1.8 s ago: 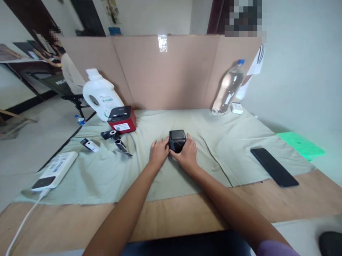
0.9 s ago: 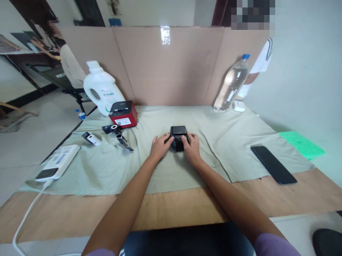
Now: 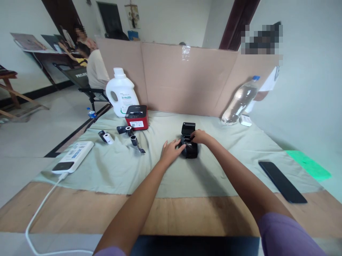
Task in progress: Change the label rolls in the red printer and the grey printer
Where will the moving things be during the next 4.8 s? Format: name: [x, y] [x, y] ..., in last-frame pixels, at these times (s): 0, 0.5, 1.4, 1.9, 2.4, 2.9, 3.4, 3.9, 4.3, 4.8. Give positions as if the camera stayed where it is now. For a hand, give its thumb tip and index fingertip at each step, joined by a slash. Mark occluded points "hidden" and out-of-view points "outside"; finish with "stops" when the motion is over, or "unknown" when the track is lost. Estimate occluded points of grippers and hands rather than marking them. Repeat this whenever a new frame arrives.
black label roll with wide tail: hidden hidden [158, 122] [148, 137] [146, 136] stops
black label roll with narrow tail: [135, 141] [135, 141] [135, 141] [135, 141] [133, 137] [192, 138] [189, 138] hidden hidden hidden
left hand: [185, 145]/[182, 140] [185, 145]/[183, 143] [185, 145]/[183, 142] [182, 146]/[182, 141] [185, 146]/[182, 141] [186, 146]/[185, 135] [189, 141]/[190, 141] [186, 142]/[190, 142] [188, 142]/[190, 142] [185, 140]/[186, 130]
right hand: [192, 142]/[190, 139] [194, 136]/[190, 136] [156, 119]/[155, 116] [140, 130]/[140, 128] [135, 135]/[132, 133] [193, 135]/[192, 134] [193, 139]/[191, 139] [194, 131]/[194, 129] [195, 138]/[193, 135] [194, 139]/[193, 136]

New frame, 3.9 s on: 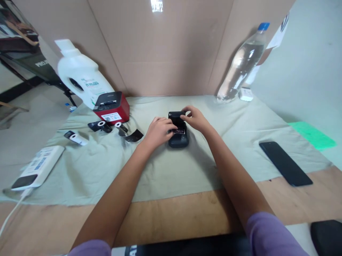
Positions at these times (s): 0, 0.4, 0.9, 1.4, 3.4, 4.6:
grey label printer: [178, 134] [178, 135] [177, 134] [178, 134] [221, 102] [218, 107]
left hand: [173, 131]/[178, 130] [175, 131]/[178, 131] [172, 128]/[173, 117] [172, 128]/[172, 117] [174, 130]/[175, 123] unknown
right hand: [182, 116]/[181, 113] [184, 125]/[181, 121] [182, 126]/[182, 123] [182, 127]/[183, 123] [214, 109]/[225, 102] [111, 115]/[116, 99]

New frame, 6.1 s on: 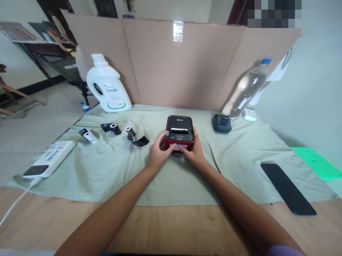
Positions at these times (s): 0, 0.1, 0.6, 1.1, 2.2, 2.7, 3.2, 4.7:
black label roll with wide tail: [131, 133] [131, 133] [131, 133] [131, 133] [131, 133] [131, 133] hidden [179, 118]
left hand: [175, 144]/[168, 131] [175, 144]/[168, 132] [176, 145]/[168, 135] [175, 145]/[169, 135] [174, 144]/[169, 134] [174, 145]/[169, 133] [175, 145]/[170, 132] [142, 132]/[136, 131]
right hand: [179, 146]/[193, 127] [179, 146]/[192, 127] [180, 146]/[191, 128] [179, 147]/[193, 128] [187, 123]/[183, 123] [182, 132]/[177, 132] [108, 139]/[109, 134] [181, 112]/[186, 111]

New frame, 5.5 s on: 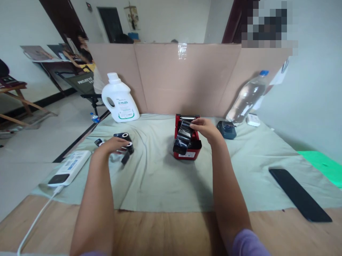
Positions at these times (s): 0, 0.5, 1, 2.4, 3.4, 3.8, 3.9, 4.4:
black label roll with wide tail: [186, 129] [187, 133] [188, 135] [189, 138] hidden hidden hidden hidden
right hand: [190, 126]/[191, 125] [190, 130]/[190, 128] [190, 132]/[190, 128] [191, 136]/[190, 132] [195, 121]/[198, 118] [200, 129]/[200, 126] [198, 134]/[198, 127] [198, 135]/[195, 128]

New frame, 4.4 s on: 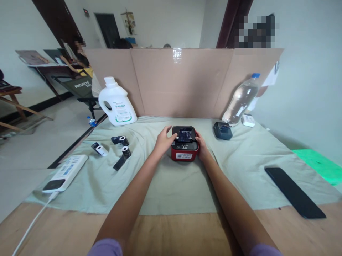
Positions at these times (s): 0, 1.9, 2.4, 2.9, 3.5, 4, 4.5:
grey label printer: [223, 130] [223, 130] [223, 130] [223, 130] [216, 131] [185, 144] [184, 147]
red label printer: [184, 143] [148, 121] [133, 124] stops
left hand: [176, 133]/[174, 125] [142, 118]/[142, 119] [123, 120]/[124, 121] [200, 157]/[197, 148] [213, 174]/[208, 159] outside/[246, 243] [179, 141]/[176, 142]
right hand: [195, 137]/[192, 130] [149, 133]/[154, 115] [135, 134]/[137, 121] [228, 140]/[234, 135] [210, 136]/[221, 132] [178, 151]/[191, 145] [178, 155]/[191, 147]

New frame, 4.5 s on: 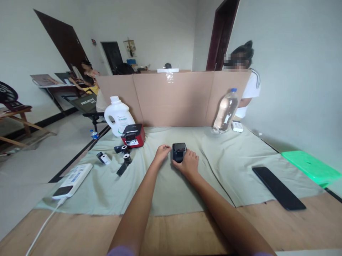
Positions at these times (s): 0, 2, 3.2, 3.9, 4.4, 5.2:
black label roll with narrow tail: hidden [178, 149] [143, 155] stops
black label roll with straight tail: [128, 159] [128, 159] [128, 159] [127, 152] [167, 155] [179, 148]
right hand: [174, 160]/[185, 152] [174, 160]/[185, 152] [175, 159]/[185, 153] [174, 159]/[186, 152] [174, 157]/[170, 154] [183, 145]/[179, 142]

